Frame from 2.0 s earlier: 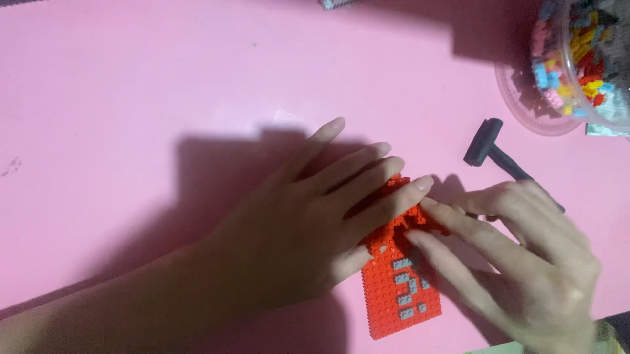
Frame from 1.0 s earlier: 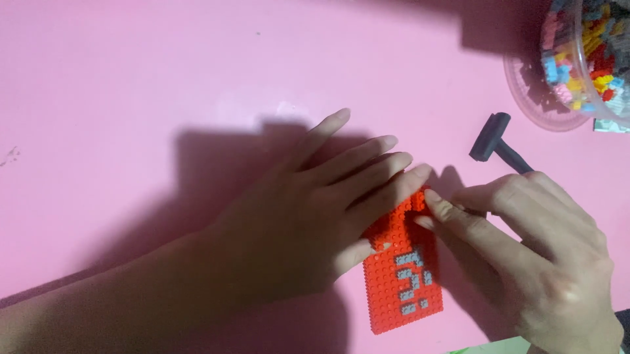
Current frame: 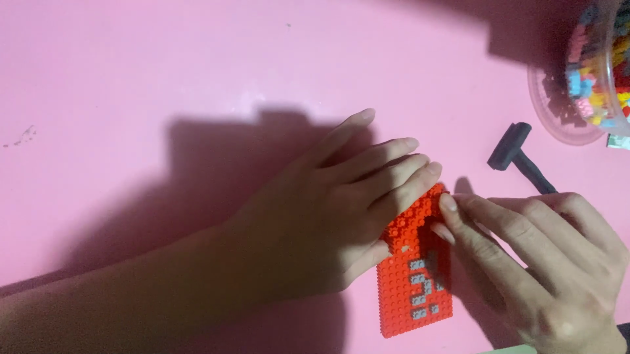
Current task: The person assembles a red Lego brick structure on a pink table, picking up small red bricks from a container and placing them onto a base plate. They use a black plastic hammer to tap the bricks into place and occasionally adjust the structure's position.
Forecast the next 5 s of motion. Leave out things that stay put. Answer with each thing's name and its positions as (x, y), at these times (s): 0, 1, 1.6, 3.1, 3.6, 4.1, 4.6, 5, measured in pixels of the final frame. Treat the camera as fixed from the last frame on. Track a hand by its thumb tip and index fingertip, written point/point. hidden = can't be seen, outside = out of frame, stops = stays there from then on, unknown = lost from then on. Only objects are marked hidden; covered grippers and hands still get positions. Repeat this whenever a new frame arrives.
left hand: (390, 221)/(432, 173) (413, 225)/(452, 194) (409, 225)/(447, 190) (387, 257)/(439, 199) (381, 240)/(445, 182) (381, 250)/(438, 179) (371, 232)/(428, 178) (379, 221)/(422, 176)
right hand: (439, 223)/(441, 208) (450, 226)/(462, 210) (458, 214)/(451, 209) (467, 186)/(464, 170) (435, 191)/(475, 217) outside outside outside

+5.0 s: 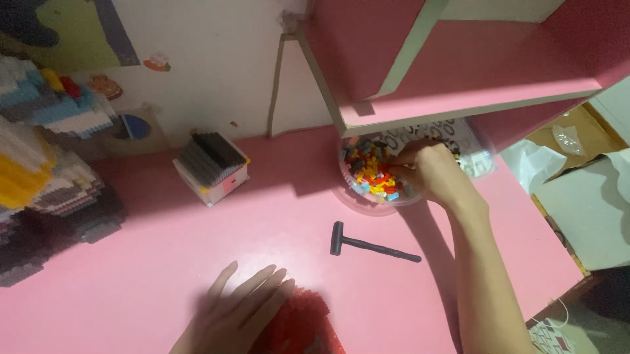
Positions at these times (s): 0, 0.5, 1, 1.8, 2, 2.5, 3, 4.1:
small red brick: hidden (394, 165) (394, 164) (393, 163) (393, 163) (361, 321) (340, 314) (314, 311)
left hand: (282, 331)/(288, 284) (278, 341)/(286, 287) (283, 342)/(288, 285) (282, 345)/(288, 287) (286, 345)/(287, 289) (287, 348)/(289, 290) (280, 338)/(299, 299) (274, 349)/(296, 299)
right hand: (393, 170)/(385, 165) (395, 169)/(394, 164) (411, 216)/(400, 213) (387, 168)/(383, 167) (399, 162)/(394, 161) (364, 314)/(364, 316) (339, 328)/(339, 323) (316, 323)/(314, 303)

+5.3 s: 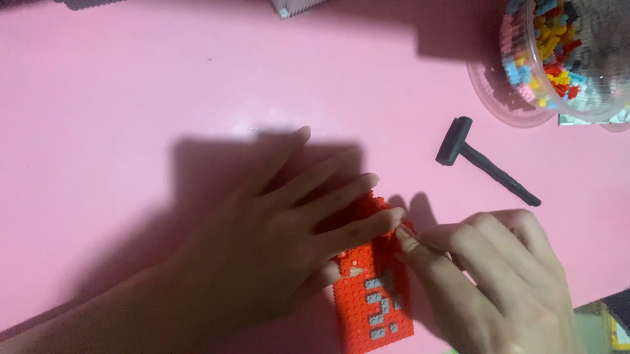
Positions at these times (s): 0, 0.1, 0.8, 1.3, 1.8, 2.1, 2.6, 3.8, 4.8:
left hand: (328, 260)/(392, 213) (328, 256)/(389, 215) (355, 245)/(387, 216) (359, 249)/(388, 212) (351, 258)/(381, 196) (343, 262)/(379, 195) (363, 263)/(385, 190) (366, 274)/(385, 187) (359, 275)/(382, 194)
right hand: (405, 255)/(404, 232) (406, 252)/(404, 237) (403, 244)/(403, 231) (399, 264)/(440, 220) (388, 257)/(411, 227) (410, 262)/(405, 228) (590, 27)/(588, 28) (584, 4)/outside (474, 242)/(459, 239)

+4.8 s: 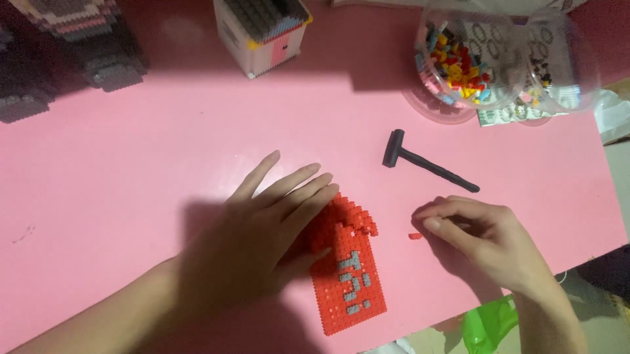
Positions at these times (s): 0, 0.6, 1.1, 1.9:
small red brick: (414, 236) (403, 230) (402, 230) (376, 229)
left hand: (329, 254)/(335, 189) (336, 247)/(336, 186) (326, 239)/(346, 193) (323, 237)/(349, 201)
right hand: (426, 225)/(416, 226) (401, 232)/(408, 226) (409, 241)/(398, 217) (367, 237)/(376, 214)

